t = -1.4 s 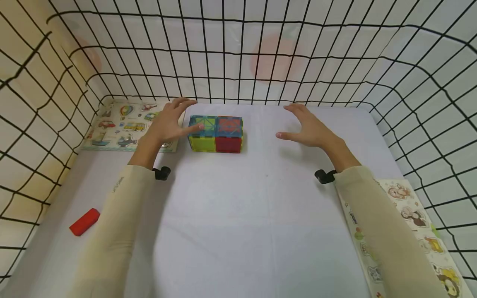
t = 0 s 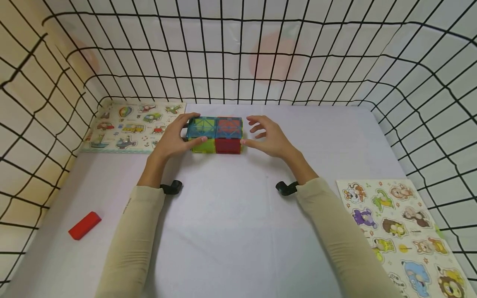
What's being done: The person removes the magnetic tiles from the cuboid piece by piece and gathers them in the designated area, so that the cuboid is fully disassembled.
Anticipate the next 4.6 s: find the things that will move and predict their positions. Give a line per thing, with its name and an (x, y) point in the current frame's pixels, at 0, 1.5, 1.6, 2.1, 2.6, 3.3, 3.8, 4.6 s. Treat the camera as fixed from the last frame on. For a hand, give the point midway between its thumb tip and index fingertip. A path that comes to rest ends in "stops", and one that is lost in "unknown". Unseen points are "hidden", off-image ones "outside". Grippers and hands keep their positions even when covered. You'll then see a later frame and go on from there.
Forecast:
light blue square tile: (229, 127) (229, 128) (230, 128) (232, 126) (251, 120) (259, 122) stops
right hand: (248, 130) (238, 130) (238, 130) (240, 128) (259, 121) (267, 123) (264, 127) (263, 125)

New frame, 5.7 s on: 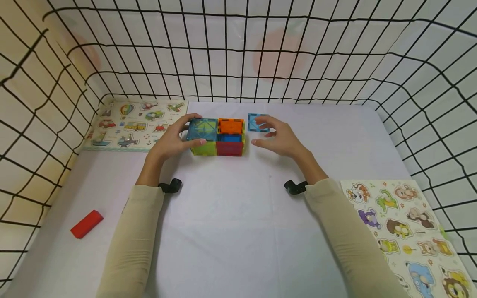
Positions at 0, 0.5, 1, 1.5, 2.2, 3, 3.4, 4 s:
yellow square tile: (244, 137) (244, 137) (244, 137) (245, 137) (248, 138) (253, 135) (261, 133) (277, 130)
right hand: (257, 131) (253, 136) (247, 136) (245, 138) (250, 136) (253, 134) (261, 134) (278, 131)

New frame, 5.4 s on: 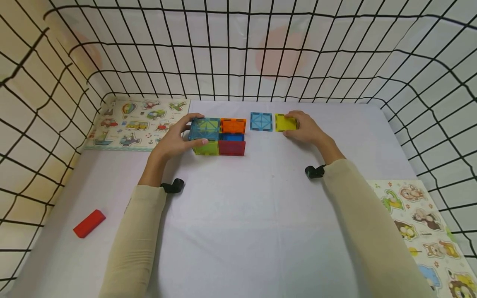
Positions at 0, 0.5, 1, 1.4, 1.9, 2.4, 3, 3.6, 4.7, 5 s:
red square tile: (232, 148) (232, 148) (232, 148) (232, 148) (232, 148) (232, 148) (232, 148) (236, 146) (300, 118) (313, 119)
right hand: (288, 124) (287, 120) (269, 124) (258, 133) (252, 139) (246, 143) (242, 146) (248, 141) (311, 114) (322, 115)

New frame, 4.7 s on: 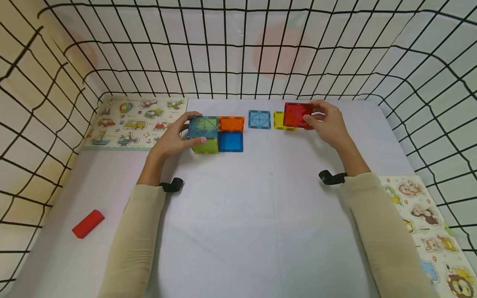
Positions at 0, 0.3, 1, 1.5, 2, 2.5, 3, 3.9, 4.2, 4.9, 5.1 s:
red square tile: (298, 115) (311, 116) (312, 121) stops
right hand: (308, 111) (320, 113) (323, 114) (323, 117) (321, 114) (294, 114) (261, 123) (247, 125) (242, 125) (248, 123) (253, 121)

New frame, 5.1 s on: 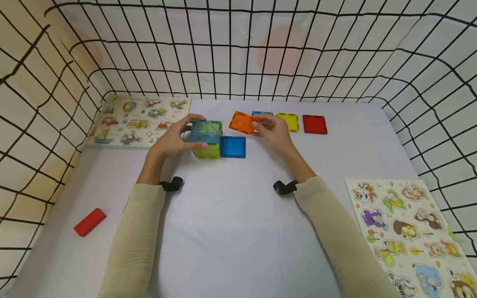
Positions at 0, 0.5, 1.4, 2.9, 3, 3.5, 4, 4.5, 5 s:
orange square tile: (242, 123) (258, 129) (262, 142) stops
right hand: (255, 122) (270, 125) (269, 143) (263, 139) (259, 140) (248, 145) (240, 148) (234, 149) (233, 151)

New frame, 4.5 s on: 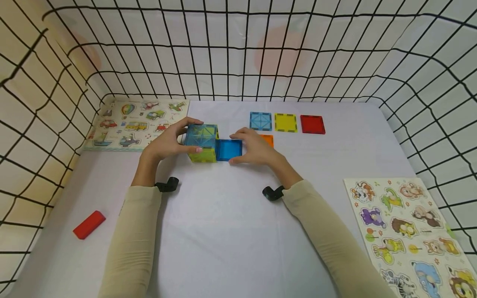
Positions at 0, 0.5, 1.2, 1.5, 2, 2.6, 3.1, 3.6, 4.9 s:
green and blue magnetic tile cube: (202, 142) (202, 143) (205, 142) (206, 141) (207, 141) (207, 140) (211, 140) stops
dark blue square tile: (230, 150) (230, 151) (246, 145) (262, 142) (289, 144) stops
right hand: (233, 150) (232, 151) (246, 145) (262, 144) (289, 145) (291, 146) (288, 141) (267, 136) (227, 133)

